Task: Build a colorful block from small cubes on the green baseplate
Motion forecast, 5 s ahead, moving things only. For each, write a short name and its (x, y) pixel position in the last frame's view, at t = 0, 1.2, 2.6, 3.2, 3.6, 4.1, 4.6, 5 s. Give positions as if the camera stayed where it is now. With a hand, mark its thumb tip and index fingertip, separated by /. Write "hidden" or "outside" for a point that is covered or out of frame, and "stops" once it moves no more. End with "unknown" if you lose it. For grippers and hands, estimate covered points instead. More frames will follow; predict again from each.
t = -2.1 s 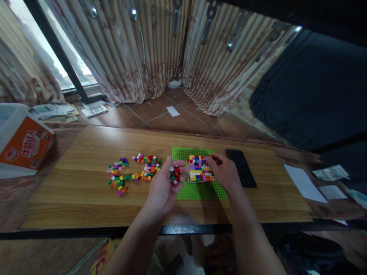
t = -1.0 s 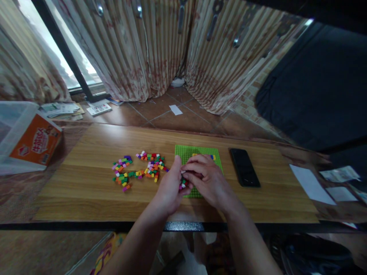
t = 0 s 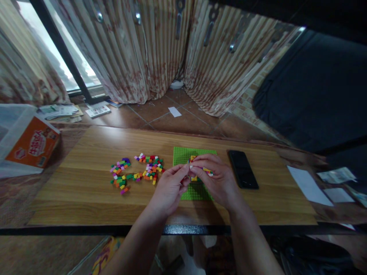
handful of small colorful cubes: (183, 181) (179, 180) (182, 181) (179, 180) stops
small white cube: (190, 164) (213, 161) hidden hidden hidden hidden hidden hidden
small red cube: hidden hidden hidden (209, 158) (220, 160) (213, 162) stops
left hand: (192, 166)/(192, 172) (187, 166)/(190, 169) (178, 161)/(191, 164) (177, 161)/(190, 165) (177, 161)/(188, 165) stops
right hand: (194, 168)/(189, 168) (213, 161)/(212, 162) (187, 175)/(180, 175) (213, 159)/(209, 159) (223, 159)/(218, 157) (215, 163)/(213, 164) stops

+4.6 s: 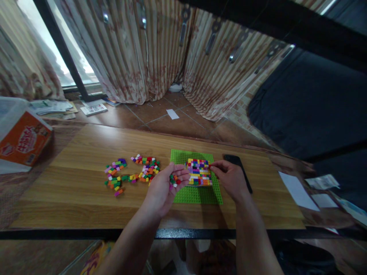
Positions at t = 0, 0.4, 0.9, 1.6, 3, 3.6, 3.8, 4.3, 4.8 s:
handful of small colorful cubes: (174, 180) (174, 181) (173, 180) (174, 181) (108, 176) (160, 187) (164, 183) (160, 178) (166, 179)
small red cube: hidden hidden hidden hidden (158, 174) (175, 166) (175, 169) (204, 154) (190, 164)
left hand: (174, 164)/(184, 167) (174, 165)/(184, 167) (174, 164)/(183, 167) (173, 164)/(183, 167) (107, 159)/(111, 157) (170, 170)/(170, 177) (174, 169)/(174, 176) (173, 164)/(170, 171) (177, 166)/(174, 171)
right hand: (210, 167)/(210, 168) (210, 165)/(209, 168) (211, 165)/(210, 168) (207, 165)/(209, 164) (158, 174)/(156, 176) (171, 171)/(171, 168) (176, 171)/(173, 169) (203, 157)/(203, 155) (191, 167)/(188, 168)

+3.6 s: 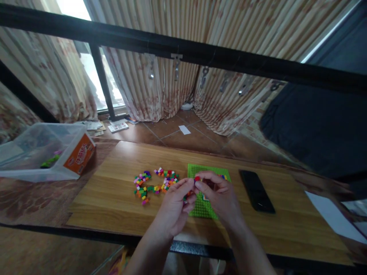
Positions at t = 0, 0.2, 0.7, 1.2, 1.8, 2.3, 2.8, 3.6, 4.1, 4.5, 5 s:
handful of small colorful cubes: (188, 196) (191, 193) (186, 189) (191, 190) (190, 191) (189, 193) hidden hidden hidden hidden hidden
small red cube: (197, 179) (198, 182) (222, 169) (209, 178) (205, 180) (205, 180) (206, 177) stops
small purple cube: hidden hidden (193, 177) (197, 179) (197, 180) (196, 180) (199, 180) (201, 180) (200, 180) stops
left hand: (196, 182)/(195, 188) (199, 181)/(198, 188) (197, 177)/(193, 183) (200, 179)/(196, 183) (198, 179)/(196, 184) (198, 179)/(196, 184) (203, 182)/(199, 183) (206, 182)/(201, 185) (203, 181)/(199, 184) stops
right hand: (196, 182)/(195, 180) (200, 183)/(198, 181) (223, 172)/(222, 169) (210, 180)/(207, 182) (208, 181)/(206, 182) (209, 179)/(207, 184) (209, 179)/(205, 179) (218, 177)/(215, 177) (213, 181)/(209, 181) (211, 180)/(208, 181) (213, 176)/(214, 179)

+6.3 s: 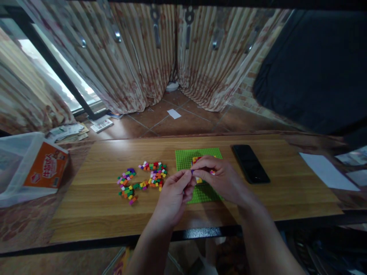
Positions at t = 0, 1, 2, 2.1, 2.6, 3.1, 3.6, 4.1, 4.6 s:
small purple cube: (192, 171) (200, 167) hidden hidden hidden hidden hidden hidden hidden
small pale pink cube: hidden hidden hidden (185, 175) (196, 165) (197, 168) (197, 168) (195, 169) hidden
left hand: (195, 172)/(193, 178) (187, 171)/(188, 173) (166, 162)/(183, 165) (165, 162)/(182, 165) (166, 166)/(178, 167) (174, 169)/(179, 169) (174, 169)/(179, 169) (174, 168)/(180, 169) (167, 164)/(182, 165)
right hand: (194, 171)/(190, 172) (200, 163)/(204, 163) (192, 172)/(188, 171) (189, 178)/(184, 177) (198, 167)/(196, 168) (197, 169)/(197, 169) (196, 168)/(197, 169) (196, 168)/(196, 172) (189, 174)/(183, 174)

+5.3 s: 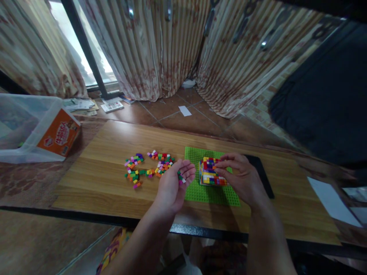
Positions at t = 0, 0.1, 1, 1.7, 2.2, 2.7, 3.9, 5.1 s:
handful of small colorful cubes: (181, 178) (182, 178) (183, 179) (185, 180) (185, 178) (187, 174) (183, 174) (192, 178)
left hand: (182, 161)/(189, 163) (184, 162)/(190, 163) (189, 165)/(192, 164) (191, 166)/(194, 165) (181, 157)/(195, 162) (174, 152)/(194, 156) (174, 156)/(187, 160) (179, 155)/(198, 160)
right hand: (216, 168)/(215, 168) (215, 169)/(214, 169) (209, 168)/(210, 163) (208, 168)/(208, 159) (211, 165)/(210, 160) (191, 178)/(188, 178) (210, 168)/(211, 167) (197, 172)/(189, 169)

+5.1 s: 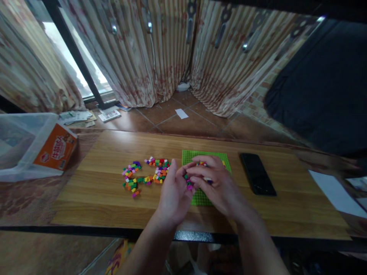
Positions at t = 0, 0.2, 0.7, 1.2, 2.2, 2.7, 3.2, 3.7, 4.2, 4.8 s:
handful of small colorful cubes: (189, 183) (190, 186) (182, 183) (181, 182) (184, 180) (183, 178) (180, 180) stops
small dark green cube: (187, 176) (186, 177) (215, 163) (211, 166) hidden hidden hidden hidden hidden hidden
small magenta cube: (190, 187) (192, 190) (184, 187) (184, 187) (187, 184) (185, 181) (208, 169) (214, 165) (211, 167) hidden
left hand: (175, 160)/(193, 164) (176, 160)/(195, 164) (174, 163)/(187, 166) (177, 164)/(187, 166) (174, 160)/(190, 164) (169, 158)/(189, 161) (173, 161)/(184, 164) stops
right hand: (193, 176)/(186, 173) (191, 178)/(183, 176) (216, 164)/(213, 163) (211, 168)/(211, 167) (215, 164)/(214, 163) (187, 185)/(184, 183) (208, 170)/(210, 169) (216, 167)/(213, 166) (214, 168)/(209, 169) (218, 161)/(218, 158)

